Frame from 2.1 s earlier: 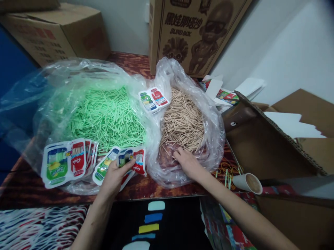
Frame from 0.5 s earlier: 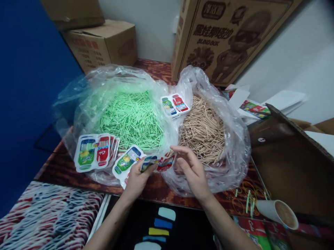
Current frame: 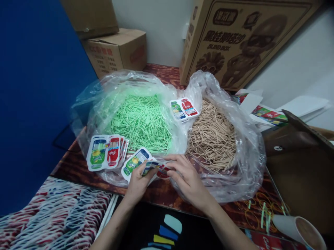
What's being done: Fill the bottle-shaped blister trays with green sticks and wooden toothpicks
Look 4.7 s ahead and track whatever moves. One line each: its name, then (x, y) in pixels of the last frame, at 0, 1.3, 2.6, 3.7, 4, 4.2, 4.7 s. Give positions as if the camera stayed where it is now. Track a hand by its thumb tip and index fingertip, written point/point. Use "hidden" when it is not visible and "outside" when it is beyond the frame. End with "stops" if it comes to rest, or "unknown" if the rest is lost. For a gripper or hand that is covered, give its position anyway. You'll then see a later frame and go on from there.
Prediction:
green and red bottle-print blister pack: (156, 169) (105, 150) stops
green and red bottle-print blister pack: (137, 165) (137, 165) (137, 165) (137, 165) (137, 165) (145, 168) (146, 168)
small bunch of green sticks: hidden (164, 137) (173, 139) (165, 166) stops
left hand: (157, 170)/(158, 168) (142, 158)/(144, 153) (152, 151)/(152, 145) (144, 163)/(143, 156) (142, 161)/(137, 151) (138, 159)/(138, 157) (137, 159)/(139, 161)
right hand: (171, 171)/(163, 169) (163, 134)/(164, 135) (169, 137)/(168, 136) (161, 166)/(157, 168) stops

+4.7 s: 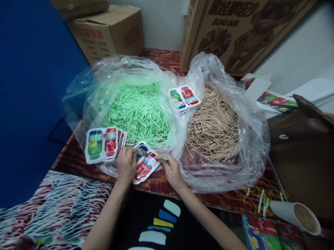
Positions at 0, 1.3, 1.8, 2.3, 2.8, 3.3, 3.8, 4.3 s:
green and red bottle-print blister pack: (142, 161) (142, 160) (161, 179) (158, 178) (159, 179) (158, 189) (163, 184) (169, 183)
small bunch of green sticks: (165, 158) (167, 158) (171, 136) (172, 142) (173, 145) (177, 151) stops
left hand: (136, 151)/(138, 154) (133, 149)/(138, 145) (153, 159)/(156, 162) (158, 159)/(161, 162) (160, 160)/(162, 163) (160, 160)/(160, 166) (163, 165)/(159, 166) (163, 163)/(161, 164)
right hand: (161, 159)/(156, 159) (163, 159)/(159, 159) (172, 130)/(172, 130) (172, 135)/(170, 137) (173, 137)/(171, 140) (177, 144)/(176, 145) (179, 145)/(179, 146) (176, 148)/(174, 149)

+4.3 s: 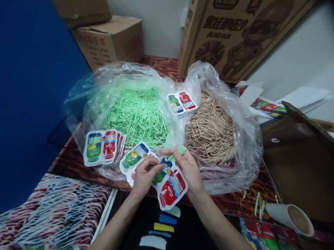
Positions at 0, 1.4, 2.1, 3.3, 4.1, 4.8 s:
green and red bottle-print blister pack: (168, 182) (171, 176) (173, 171) (169, 155) (164, 150) (171, 159)
small bunch of green sticks: (177, 154) (166, 169) hidden hidden hidden hidden
left hand: (162, 165)/(159, 166) (161, 162)/(161, 163) (164, 160)/(164, 161) (179, 153)/(176, 152) (171, 149)/(169, 147) (174, 159)/(175, 154)
right hand: (174, 150)/(173, 151) (173, 163)/(168, 157) (175, 165)/(169, 162) (176, 158)/(170, 152) (179, 149)/(177, 149) (182, 147)/(180, 146)

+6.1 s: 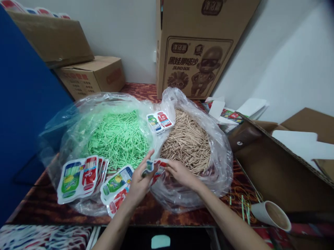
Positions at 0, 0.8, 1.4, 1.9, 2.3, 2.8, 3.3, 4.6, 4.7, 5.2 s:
green and red bottle-print blister pack: (154, 169) (139, 180) (142, 182) (142, 183) (147, 190) (153, 193) (155, 193) (158, 190) (158, 189) (145, 190)
small bunch of wooden toothpicks: (168, 169) (166, 177) (167, 178) (166, 179) (166, 181) (171, 164) (169, 166) (165, 188) (165, 188) hidden
left hand: (157, 167)/(158, 157) (142, 174)/(144, 170) (147, 179)/(143, 187) (147, 181)/(144, 189) (145, 190)/(149, 188) (157, 190)/(156, 193) (157, 192)/(154, 194) (155, 187)/(156, 187) (155, 187)/(157, 186) (140, 187)/(141, 189)
right hand: (166, 168)/(165, 173) (166, 180)/(164, 172) (166, 180)/(162, 180) (165, 181)/(161, 181) (165, 182)/(161, 183) (173, 158)/(172, 158) (168, 160)/(167, 161) (181, 172)/(189, 154) (176, 176)/(183, 159) (161, 180)/(154, 179)

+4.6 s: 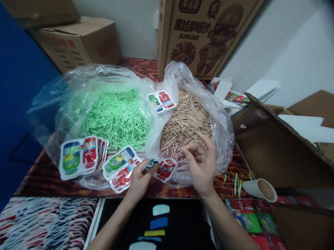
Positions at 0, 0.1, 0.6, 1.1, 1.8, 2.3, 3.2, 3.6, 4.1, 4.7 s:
green and red bottle-print blister pack: (159, 169) (159, 169) (147, 169) (77, 155) stops
small bunch of green sticks: hidden hidden hidden hidden hidden (142, 132) (142, 155) (143, 164) (145, 168) (147, 169)
left hand: (157, 167)/(158, 167) (157, 167)/(159, 166) (142, 166)/(143, 168) (74, 147)/(68, 144) (132, 168)/(134, 158) (131, 159)/(134, 154) (142, 136)/(142, 134) (143, 141)/(147, 140) (144, 146)/(148, 143) (124, 154)/(127, 149)
right hand: (185, 153)/(194, 135) (180, 157)/(189, 140) (164, 160)/(157, 160) (140, 153)/(135, 154) (135, 146)/(137, 145) (137, 127)/(143, 132) (139, 152)/(140, 152) (137, 162)/(137, 161) (138, 162)/(140, 162) (144, 170)/(141, 167)

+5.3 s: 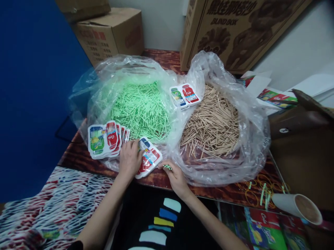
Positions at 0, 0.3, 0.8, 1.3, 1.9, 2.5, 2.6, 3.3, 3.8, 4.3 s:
green and red bottle-print blister pack: (145, 156) (145, 157) (145, 156) (143, 160) (161, 175) (171, 170) (172, 166) (176, 166) (180, 157) (176, 151)
small bunch of green sticks: (168, 167) (169, 167) (169, 167) (170, 166) (182, 154) (170, 148) (165, 157) hidden hidden hidden
left hand: (142, 149)/(140, 140) (141, 148)/(141, 143) (140, 148)/(142, 149) (136, 149)/(139, 149) (156, 159)/(159, 160) (163, 156)/(165, 156) (163, 154)/(165, 153) (173, 168)/(175, 169) (181, 161)/(180, 162) (177, 156)/(176, 157)
right hand: (164, 166)/(159, 169) (165, 166)/(159, 168) (164, 165)/(160, 168) (165, 165)/(160, 168) (177, 152)/(174, 154) (174, 148)/(168, 144) (175, 151)/(172, 139) (182, 163)/(185, 172) (200, 148)/(194, 146) (189, 142)/(185, 141)

